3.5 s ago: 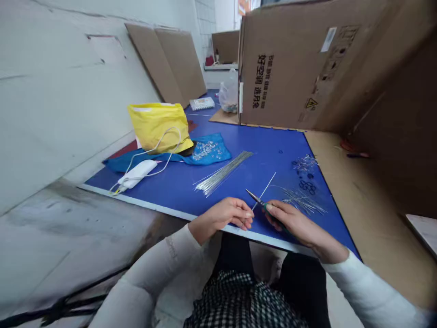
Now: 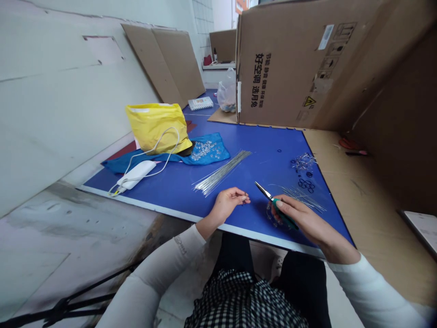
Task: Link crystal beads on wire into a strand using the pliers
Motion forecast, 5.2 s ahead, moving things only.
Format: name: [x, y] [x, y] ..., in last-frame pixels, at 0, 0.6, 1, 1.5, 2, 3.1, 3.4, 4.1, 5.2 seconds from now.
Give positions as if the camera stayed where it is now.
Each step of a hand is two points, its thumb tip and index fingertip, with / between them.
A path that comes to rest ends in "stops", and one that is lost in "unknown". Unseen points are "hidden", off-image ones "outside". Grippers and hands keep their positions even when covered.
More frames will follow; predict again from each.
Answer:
green-handled pliers: [274, 202] [270, 203] [264, 204] [262, 206] stops
small bunch of cut wire pieces: [246, 194] [248, 196] [250, 204] [252, 204] [251, 206] stops
left hand: [248, 196]/[245, 196] [251, 204]/[248, 203] [252, 212]/[250, 212] [252, 214]/[249, 214] [252, 216]/[249, 215] stops
right hand: [276, 202]/[274, 212] [272, 203]/[270, 212] [267, 203]/[265, 213] [264, 204]/[268, 218] stops

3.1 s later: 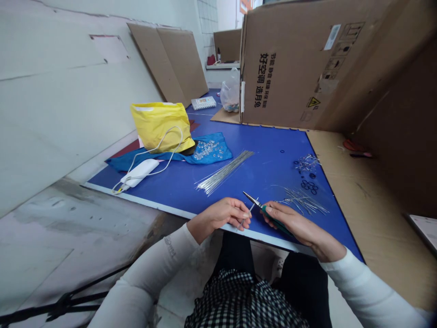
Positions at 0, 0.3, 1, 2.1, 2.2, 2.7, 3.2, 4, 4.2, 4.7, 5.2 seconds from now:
green-handled pliers: [264, 209] [263, 209] [264, 209] [264, 208] [264, 208] [264, 208] [261, 208] [256, 203] [259, 202] [251, 194] [260, 191]
small bunch of cut wire pieces: [253, 207] [252, 208] [251, 207] [251, 208] [251, 209] [251, 209] [247, 208] [246, 197] [248, 198] [251, 200] [254, 196]
left hand: [252, 217]/[248, 215] [252, 217]/[249, 216] [251, 217]/[248, 216] [251, 218]/[249, 217] [251, 219]/[248, 217] [250, 218]/[247, 217] [247, 217]/[244, 215] [247, 207]/[245, 206] [250, 208]/[246, 207] [255, 207]/[251, 206] [256, 205]/[252, 204]
right hand: [265, 208]/[268, 220] [264, 206]/[269, 222] [266, 206]/[267, 220] [265, 205]/[269, 221] [265, 205]/[269, 222] [263, 205]/[269, 220] [263, 202]/[263, 215] [255, 208]/[259, 207] [258, 205]/[262, 204] [250, 200]/[252, 198] [262, 187]/[255, 191]

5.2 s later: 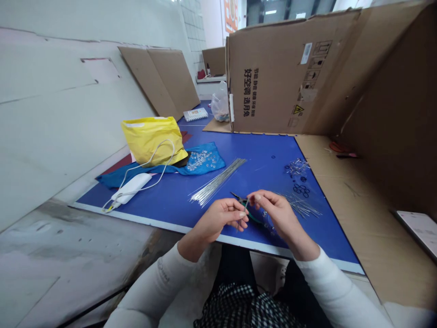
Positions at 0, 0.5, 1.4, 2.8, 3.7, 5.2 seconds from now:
small bunch of cut wire pieces: [247, 205] [253, 209] [253, 210] [253, 212] [252, 214] [252, 207]
left hand: [249, 214]/[246, 213] [256, 219]/[251, 217] [256, 216]/[252, 215] [259, 214]/[253, 215] [258, 211]/[255, 215] [255, 210]/[254, 213]
right hand: [254, 195]/[247, 200] [256, 202]/[259, 205] stops

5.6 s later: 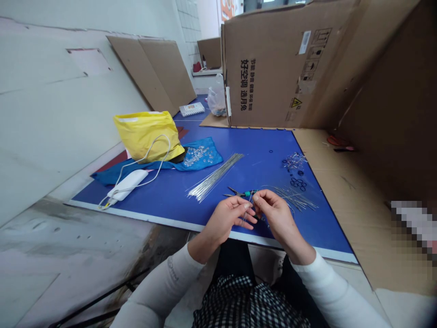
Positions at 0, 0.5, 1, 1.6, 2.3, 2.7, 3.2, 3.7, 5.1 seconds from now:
left hand: [252, 205]/[251, 207] [253, 204]/[251, 207] [253, 203]/[251, 206] [251, 201]/[250, 204] [252, 202]/[249, 205] [250, 201]/[249, 203] [251, 202]/[248, 203] [251, 203]/[249, 205] [199, 198]/[198, 200]
right hand: [253, 197]/[255, 201] [253, 195]/[256, 203] [255, 194]/[257, 201] [265, 188]/[265, 196] [253, 195]/[255, 202] [254, 195]/[255, 200] [254, 194]/[255, 200] [255, 193]/[255, 200] [256, 194]/[256, 195]

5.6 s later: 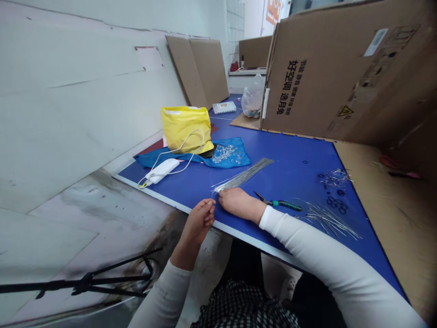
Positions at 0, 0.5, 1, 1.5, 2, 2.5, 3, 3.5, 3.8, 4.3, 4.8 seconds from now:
green-handled pliers: [273, 203] [273, 203] [273, 203] [273, 203] [273, 203] [273, 203] [269, 205] [271, 197] [301, 175] [322, 192] [316, 197]
single long silver wire: hidden hidden [252, 185] [256, 188] [269, 174] [279, 168] [243, 160] [231, 146] hidden hidden hidden
left hand: [216, 202]/[214, 203] [216, 202]/[214, 203] [218, 202]/[216, 203] [220, 196]/[219, 198] [239, 191]/[238, 192] [259, 204]/[258, 206] [251, 192]/[246, 191] [248, 191]/[243, 190] [259, 192]/[254, 191] [268, 201]/[264, 199] [269, 201]/[266, 200]
right hand: [224, 203]/[225, 204] [226, 207]/[226, 207] [258, 180]/[257, 183] [261, 185]/[260, 187] [265, 183]/[263, 185] [272, 182]/[272, 186] [272, 219]/[275, 196] [275, 209]/[280, 200] [300, 187]/[297, 174] [335, 200]/[310, 183] [322, 202]/[304, 196]

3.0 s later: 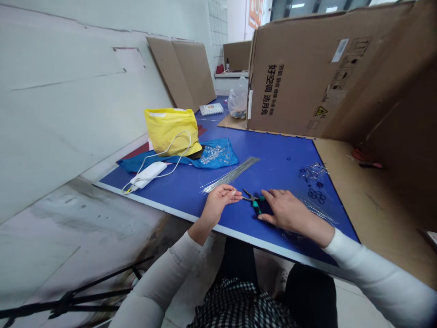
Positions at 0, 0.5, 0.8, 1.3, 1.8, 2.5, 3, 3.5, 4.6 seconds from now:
green-handled pliers: [257, 201] [259, 194] [284, 171] [304, 185] [299, 190] [286, 204] [278, 212] [276, 214] [286, 211]
single long silver wire: [229, 159] [216, 146] hidden hidden hidden [270, 154] [272, 170] [276, 172] [265, 160]
left hand: [238, 190]/[234, 190] [235, 189]/[231, 189] [246, 190]/[241, 189] [255, 197]/[251, 196] [256, 198]/[253, 197] [256, 196]/[253, 196] [259, 209]/[254, 210] [260, 211]/[253, 211] [261, 202]/[255, 203]
right hand: [260, 214]/[262, 193] [263, 205]/[266, 196] [282, 182]/[279, 170] [312, 191]/[291, 178] [301, 194]/[287, 190] [283, 208]/[277, 206] [275, 215]/[274, 222] [273, 215]/[275, 227] [283, 215]/[286, 226]

